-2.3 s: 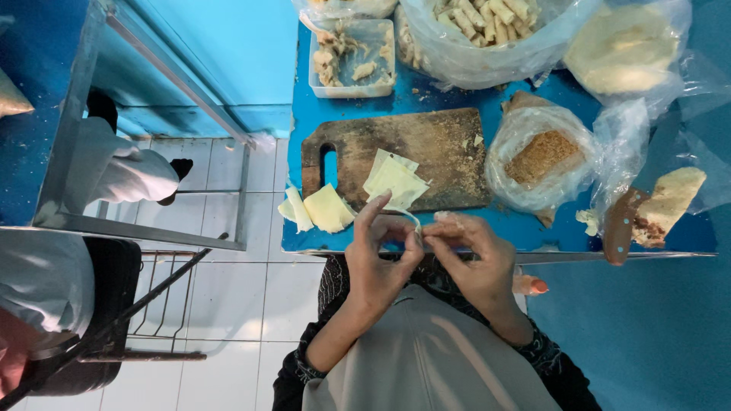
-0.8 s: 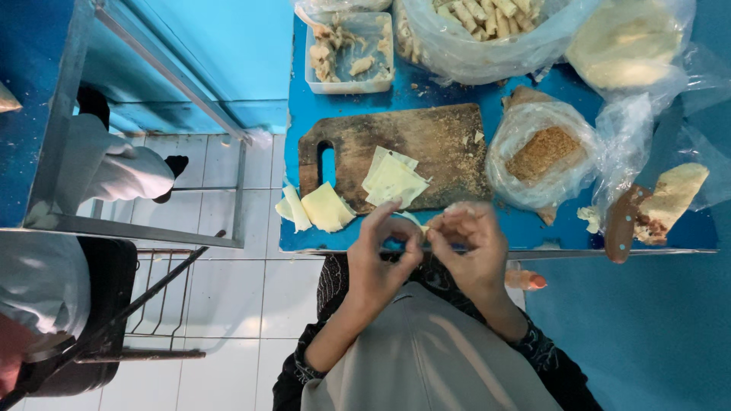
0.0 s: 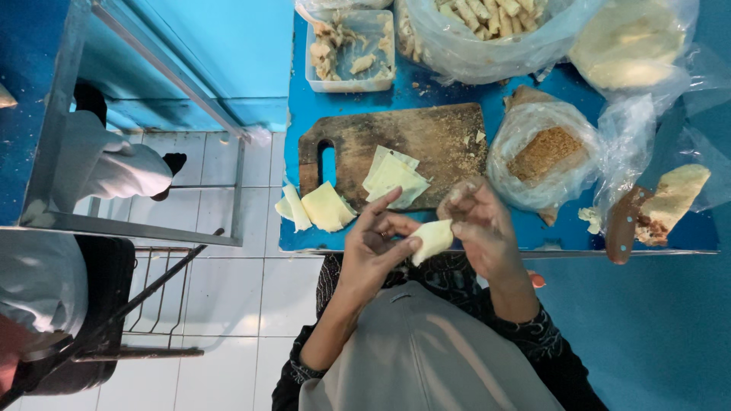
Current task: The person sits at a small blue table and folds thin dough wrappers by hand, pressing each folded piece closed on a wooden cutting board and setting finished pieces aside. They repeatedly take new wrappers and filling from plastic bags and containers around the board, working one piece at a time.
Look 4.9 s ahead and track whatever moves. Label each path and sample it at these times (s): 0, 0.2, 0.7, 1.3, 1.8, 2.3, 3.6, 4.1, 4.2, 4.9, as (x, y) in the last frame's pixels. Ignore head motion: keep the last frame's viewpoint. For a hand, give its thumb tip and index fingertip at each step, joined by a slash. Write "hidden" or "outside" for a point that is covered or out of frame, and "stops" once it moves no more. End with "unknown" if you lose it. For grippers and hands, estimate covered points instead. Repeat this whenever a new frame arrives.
pale yellow dough wrapper: (433, 239) (417, 235) (416, 230) (413, 220) (401, 227) (403, 231) (432, 228) (441, 206) (423, 182) (396, 194)
pale yellow dough wrapper: hidden hidden hidden hidden hidden hidden (403, 236) (321, 219) (315, 216) (338, 196)
left hand: (418, 242)/(399, 189) (404, 234)/(383, 192) (398, 232)/(379, 194) (407, 239)/(378, 189) (408, 243)/(374, 191) (407, 248)/(389, 197) (392, 232)/(369, 191) (327, 220)/(293, 191) (327, 219)/(292, 192) (340, 194)/(326, 172)
right hand: (456, 226)/(462, 193) (435, 230)/(436, 195) (433, 229)/(441, 186) (425, 221)/(441, 184) (426, 233)/(440, 209) (421, 239)/(438, 207) (448, 219)/(459, 191) (449, 200)/(457, 168) (428, 190)/(441, 168) (405, 221)/(406, 190)

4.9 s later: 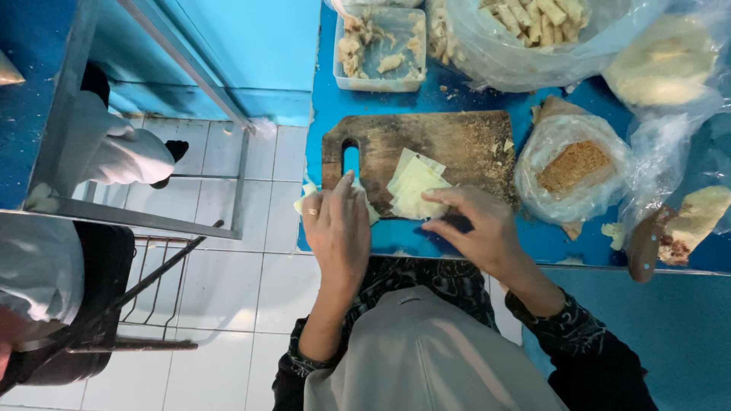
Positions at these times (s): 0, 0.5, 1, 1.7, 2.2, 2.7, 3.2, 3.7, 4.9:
left hand: (359, 194)/(348, 171) (429, 214)/(417, 192) (448, 218)/(423, 185) (446, 217)/(420, 193) (440, 215)/(417, 193) (438, 212)/(416, 193) (435, 214)/(418, 193) (408, 218)/(398, 206) (401, 211)/(393, 211)
right hand: (425, 226)/(430, 195) (438, 104)/(403, 78) (400, 57)/(366, 35) (445, 158)/(416, 145) (458, 181)/(416, 170) (453, 100)/(408, 58) (502, 136)/(457, 100) (561, 179)/(559, 128) (433, 198)/(454, 162)

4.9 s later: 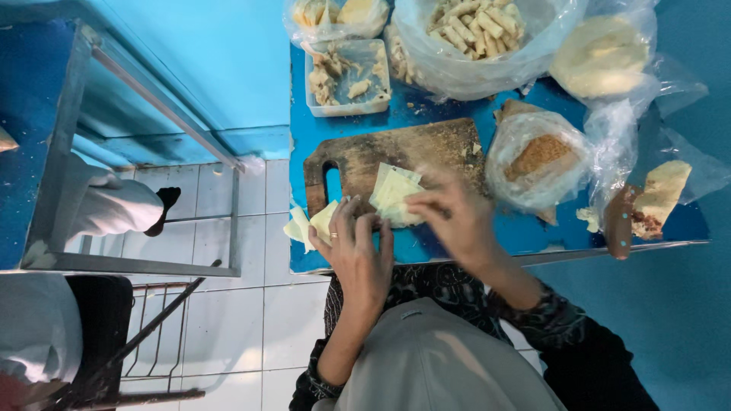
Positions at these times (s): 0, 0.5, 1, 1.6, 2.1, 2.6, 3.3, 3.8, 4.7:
pale yellow dough wrapper: (400, 202) (402, 204) (408, 204) (398, 208) (398, 204) (396, 197) (394, 194) (396, 193) (397, 187)
left hand: (386, 223)/(377, 224) (389, 225)/(383, 227) (394, 217)/(389, 204) (393, 223)/(390, 216) (392, 222)/(389, 217) (390, 210)/(386, 209) (390, 203)/(382, 197) (388, 209)/(385, 198) (389, 202)/(386, 189)
right hand: (413, 207)/(426, 171) (424, 207)/(435, 172) (426, 216)/(433, 189) (415, 215)/(421, 190) (407, 221)/(407, 196) (405, 209)/(399, 178) (405, 199)/(404, 178) (404, 206)/(408, 195) (404, 193)/(408, 182)

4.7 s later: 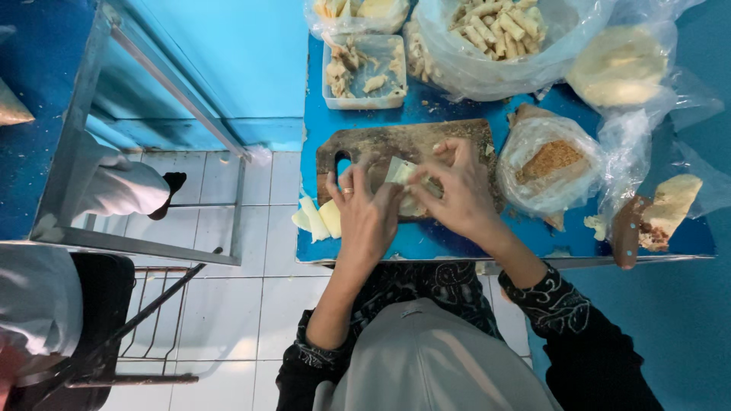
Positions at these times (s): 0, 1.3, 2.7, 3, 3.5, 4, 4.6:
pale yellow dough wrapper: (408, 183) (535, 6) hidden hidden hidden hidden hidden
left hand: (397, 198)/(396, 185) (401, 195)/(390, 180) (390, 208)/(384, 209) (397, 209)/(392, 207) (399, 204)/(397, 192) (398, 215)/(399, 206) (401, 207)/(390, 201)
right hand: (413, 190)/(418, 179) (519, 21)/outside (411, 211)/(410, 192) (435, 197)/(442, 184) (432, 205)/(436, 194) (424, 208)/(423, 197) (420, 201)/(426, 191)

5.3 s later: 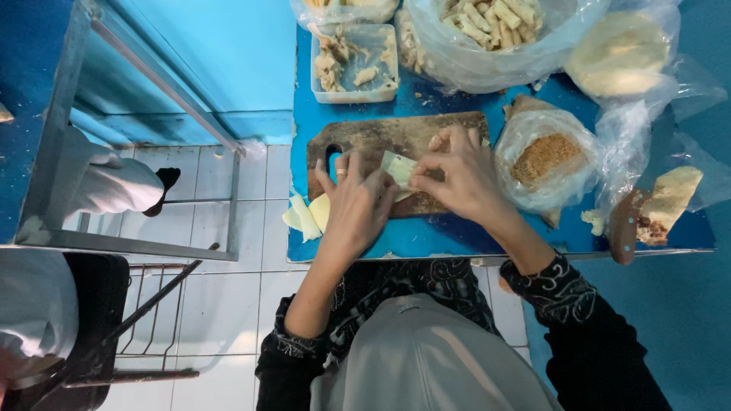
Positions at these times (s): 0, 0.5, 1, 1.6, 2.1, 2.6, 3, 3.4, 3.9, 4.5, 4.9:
pale yellow dough wrapper: (401, 171) (401, 166) (397, 163) (395, 161) (396, 154) (498, 56) outside hidden hidden hidden hidden
left hand: (394, 190)/(387, 186) (393, 186)/(389, 179) (386, 182)/(386, 156) (392, 180)/(387, 164) (394, 176)/(385, 156) (396, 186)/(388, 166) (388, 191)/(375, 173) (377, 193)/(365, 181) (383, 200)/(371, 195) (381, 186)/(377, 181) (383, 188)/(381, 179)
right hand: (412, 186)/(422, 176) (411, 186)/(415, 175) (409, 176)/(414, 168) (408, 164)/(409, 150) (405, 159)/(403, 143) (508, 55)/(494, 64) outside (578, 111)/(579, 98) (523, 186)/(523, 172) (408, 185)/(414, 176) (435, 182)/(446, 169)

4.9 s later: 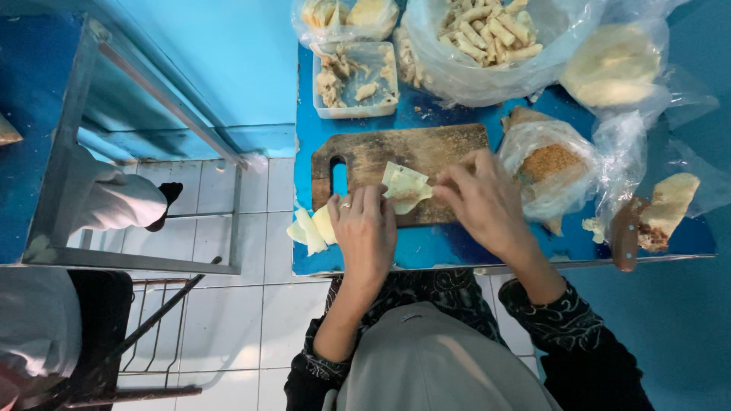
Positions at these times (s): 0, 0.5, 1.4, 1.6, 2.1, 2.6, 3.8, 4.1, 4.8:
pale yellow dough wrapper: (405, 187) (407, 186) (400, 187) (399, 186) (395, 175) (397, 174) (391, 167) (401, 163) outside
left hand: (384, 199)/(381, 191) (399, 198)/(395, 180) (396, 218)/(391, 210) (390, 208)/(390, 201) (390, 192)/(388, 187) (389, 186)/(386, 180) (389, 183)/(380, 156) (391, 184)/(375, 163) (383, 175)/(369, 177)
right hand: (435, 192)/(445, 180) (427, 193)/(432, 178) (425, 205)/(418, 192) (420, 212)/(417, 192) (406, 189)/(407, 183) (406, 185)/(411, 175) (394, 144)/(397, 131) (392, 164)/(401, 151) outside

